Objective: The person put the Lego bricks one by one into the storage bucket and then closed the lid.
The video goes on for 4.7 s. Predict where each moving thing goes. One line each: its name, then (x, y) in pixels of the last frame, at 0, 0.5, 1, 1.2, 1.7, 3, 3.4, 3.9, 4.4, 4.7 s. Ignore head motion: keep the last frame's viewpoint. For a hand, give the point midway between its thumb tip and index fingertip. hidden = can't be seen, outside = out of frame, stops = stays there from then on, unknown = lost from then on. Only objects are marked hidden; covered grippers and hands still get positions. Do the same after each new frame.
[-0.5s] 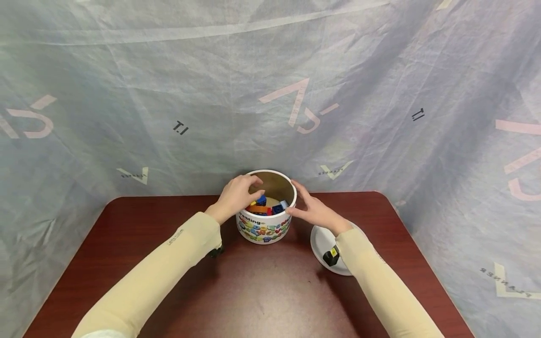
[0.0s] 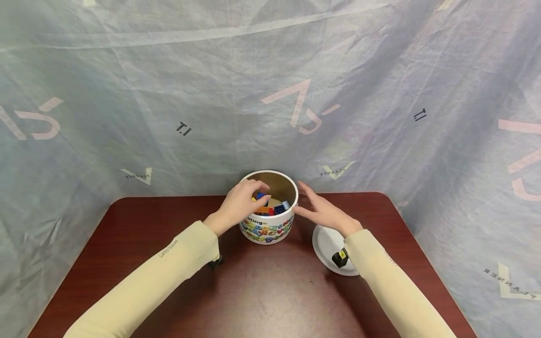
round white bucket lid: (337, 247) (337, 247) (337, 247) (337, 247) (337, 247) (342, 243) (341, 244) (345, 235) (348, 223) (346, 215)
left hand: (271, 195) (295, 216) (314, 241) (315, 244) (313, 243) (314, 245) (313, 246) (318, 238) (323, 228) (321, 221)
right hand: (296, 196) (320, 212) (354, 229) (364, 234) (372, 243) (371, 245) (372, 244) (377, 234) (385, 222) (386, 213)

